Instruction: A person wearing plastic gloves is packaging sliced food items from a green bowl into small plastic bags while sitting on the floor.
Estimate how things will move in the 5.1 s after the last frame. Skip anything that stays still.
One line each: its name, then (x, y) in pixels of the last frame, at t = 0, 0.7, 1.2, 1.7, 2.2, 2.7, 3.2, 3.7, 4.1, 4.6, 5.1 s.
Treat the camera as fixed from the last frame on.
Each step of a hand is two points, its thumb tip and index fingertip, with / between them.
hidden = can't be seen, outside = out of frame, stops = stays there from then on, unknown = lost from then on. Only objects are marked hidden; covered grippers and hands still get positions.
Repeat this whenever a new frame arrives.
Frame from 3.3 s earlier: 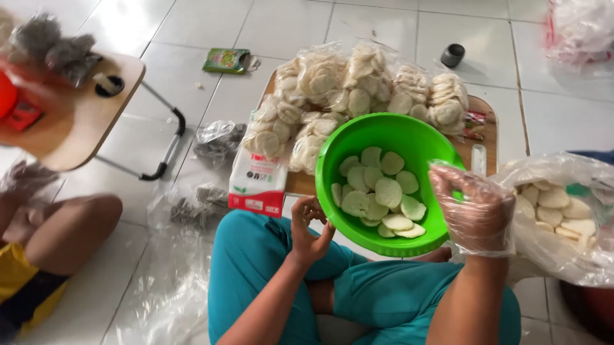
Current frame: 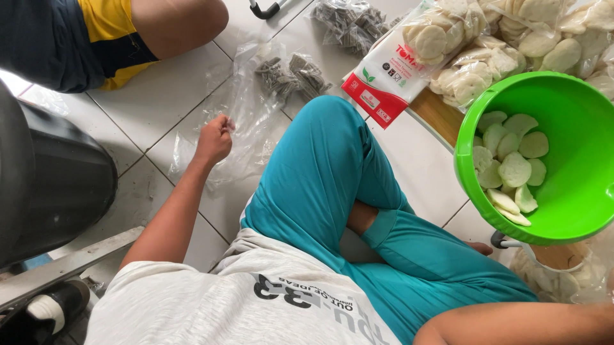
small clear plastic bag: (245, 105) (250, 84) (326, 208) (328, 186) (324, 173) (321, 164) (324, 172) (342, 182) (343, 176) (346, 180) (359, 160)
left hand: (225, 130)/(234, 129) (243, 122)/(247, 117) (286, 206)/(303, 194) (252, 125)/(271, 132) (240, 126)/(262, 126) (243, 124)/(265, 125) (245, 127)/(267, 130) (276, 143)/(289, 148) (271, 136)/(287, 150) (289, 122)/(292, 134) (376, 215)/(351, 183)

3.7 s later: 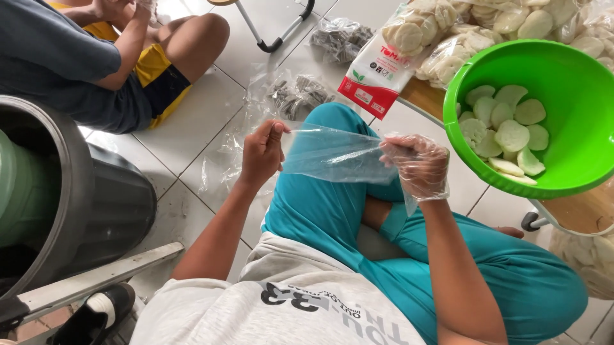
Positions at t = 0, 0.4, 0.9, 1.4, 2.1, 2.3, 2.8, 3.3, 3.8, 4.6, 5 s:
small clear plastic bag: (336, 154) (336, 148) (340, 153) (350, 136) (355, 131) (356, 133) (355, 138) (370, 139) (386, 140) (392, 138) (385, 139)
left hand: (275, 126)/(288, 132) (270, 120)/(287, 134) (286, 111)/(292, 125) (369, 180)/(345, 156) (342, 151)/(339, 145) (345, 143)/(344, 140) (357, 157)/(347, 154) (373, 156)/(369, 163) (379, 142)/(383, 139) (378, 144)/(387, 138) (374, 144)/(379, 141)
right hand: (381, 144)/(388, 134) (368, 158)/(378, 146) (386, 143)/(389, 140) (378, 147)/(379, 153) (373, 148)/(374, 158) (372, 151)/(375, 157) (375, 153)/(376, 145) (384, 143)/(390, 137) (390, 148)/(396, 142) (401, 135)/(401, 134) (397, 136)/(401, 134)

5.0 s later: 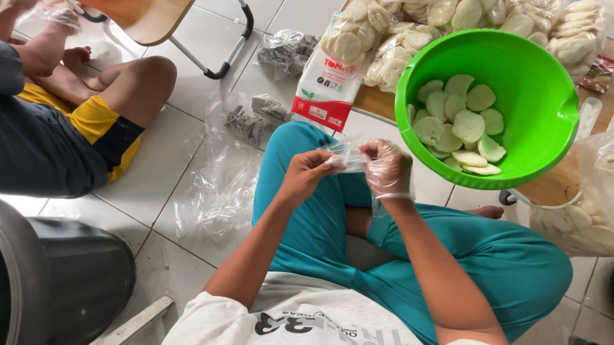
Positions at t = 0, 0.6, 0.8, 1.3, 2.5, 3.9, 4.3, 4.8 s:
small clear plastic bag: (347, 156) (335, 160) (344, 162) (348, 158) (340, 176) (349, 160) (390, 74) (361, 78)
left hand: (337, 165)/(341, 161) (317, 166)/(313, 171) (330, 169)/(329, 167) (336, 160)/(339, 156) (331, 148)/(338, 161) (352, 155)/(347, 153) (377, 70)/(385, 53) (352, 93)/(351, 63)
right hand: (359, 149)/(362, 147) (352, 155)/(354, 161) (361, 149)/(360, 159) (357, 150)/(360, 149) (357, 155)/(356, 138) (378, 168)/(374, 146) (517, 148)/(540, 134) (463, 117)/(479, 90)

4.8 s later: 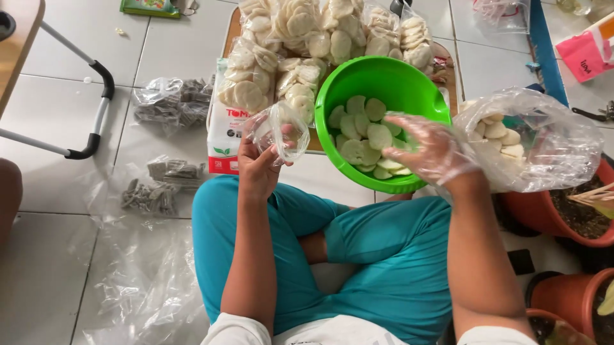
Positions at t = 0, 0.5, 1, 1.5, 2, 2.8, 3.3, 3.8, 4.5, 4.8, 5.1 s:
small clear plastic bag: (279, 132) (288, 132) (292, 134) (297, 141) (290, 152) (283, 161) (288, 143) (277, 144) (295, 133) stops
large white oval food slice: (379, 136) (384, 131) (384, 111) (320, 137) (305, 152) (287, 168) (293, 157) (278, 159) (290, 152) stops
left hand: (276, 149)/(264, 120) (282, 147)/(274, 119) (286, 146)/(281, 118) (301, 157)/(286, 127) (292, 147)/(286, 135) (272, 143)/(281, 140) (281, 152)/(288, 139) (265, 142)/(268, 139) (286, 143)/(282, 123) (287, 142)/(283, 120) (283, 140)/(283, 120)
right hand: (387, 148)/(388, 121) (388, 129)/(386, 123) (396, 114)/(400, 101) (330, 138)/(337, 123) (307, 150)/(308, 147) (282, 179)/(286, 169) (297, 157)/(303, 158) (339, 140)/(339, 126) (385, 145)/(383, 123) (390, 154)/(392, 141) (395, 143)/(399, 141)

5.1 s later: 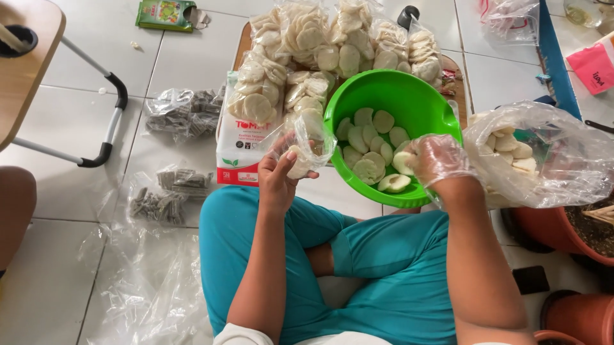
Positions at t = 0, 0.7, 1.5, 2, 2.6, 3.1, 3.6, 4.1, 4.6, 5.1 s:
small clear plastic bag: (304, 144) (299, 155) (278, 165) (285, 160) (298, 159) (294, 152) (286, 157) (311, 155) (379, 119) (384, 123)
large white oval food slice: (298, 163) (295, 169) (274, 173) (282, 175) (289, 170) (280, 168) (279, 177) (298, 175) (364, 139) (365, 144)
white round food slice: (404, 162) (330, 146) (279, 174) (282, 176) (290, 169) (281, 167) (279, 176) (302, 172) (367, 136) (368, 141)
left hand: (292, 154)/(293, 133) (296, 164)/(297, 139) (290, 161)/(286, 144) (281, 163)/(279, 148) (293, 166)/(288, 146) (291, 177)/(270, 139) (299, 194)/(255, 134) (281, 216)/(244, 159) (207, 301)/(187, 256) (224, 304)/(208, 274)
right hand: (406, 157)/(410, 154) (337, 150)/(346, 131) (286, 186)/(283, 176) (290, 178)/(293, 175) (309, 181)/(313, 173) (362, 157)/(361, 148) (303, 178)/(313, 170) (339, 165)/(345, 161) (411, 124)/(422, 132) (414, 136)/(428, 135)

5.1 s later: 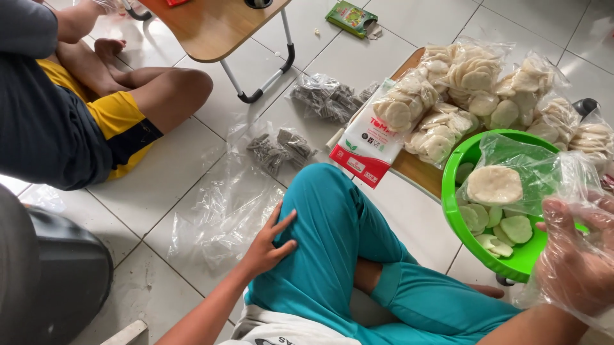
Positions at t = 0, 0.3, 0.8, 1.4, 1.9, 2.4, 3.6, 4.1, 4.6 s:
small clear plastic bag: (526, 175) (533, 177) (529, 182) (532, 184) (557, 190) (572, 201) (432, 167) (420, 169) (420, 167)
large white oval food slice: (493, 185) (510, 189) (507, 192) (511, 194) (524, 200) (544, 208) (412, 175) (402, 173) (402, 172)
white round food slice: (496, 185) (511, 189) (509, 192) (513, 194) (526, 200) (546, 209) (414, 176) (404, 173) (403, 172)
left hand: (292, 244)/(292, 215) (268, 232)/(274, 236) (293, 211)/(295, 212) (309, 206)/(315, 212) (303, 232)/(299, 215) (270, 231)/(285, 223) (407, 161)/(411, 155) (399, 154)/(404, 153) (398, 153)/(404, 152)
right hand: (555, 200)/(570, 208) (566, 239)/(574, 217) (577, 235)/(571, 217) (576, 216)/(566, 222) (581, 213)/(591, 225) (596, 221)/(606, 231) (549, 200)/(558, 194) (486, 214)/(500, 197) (480, 207)/(489, 207)

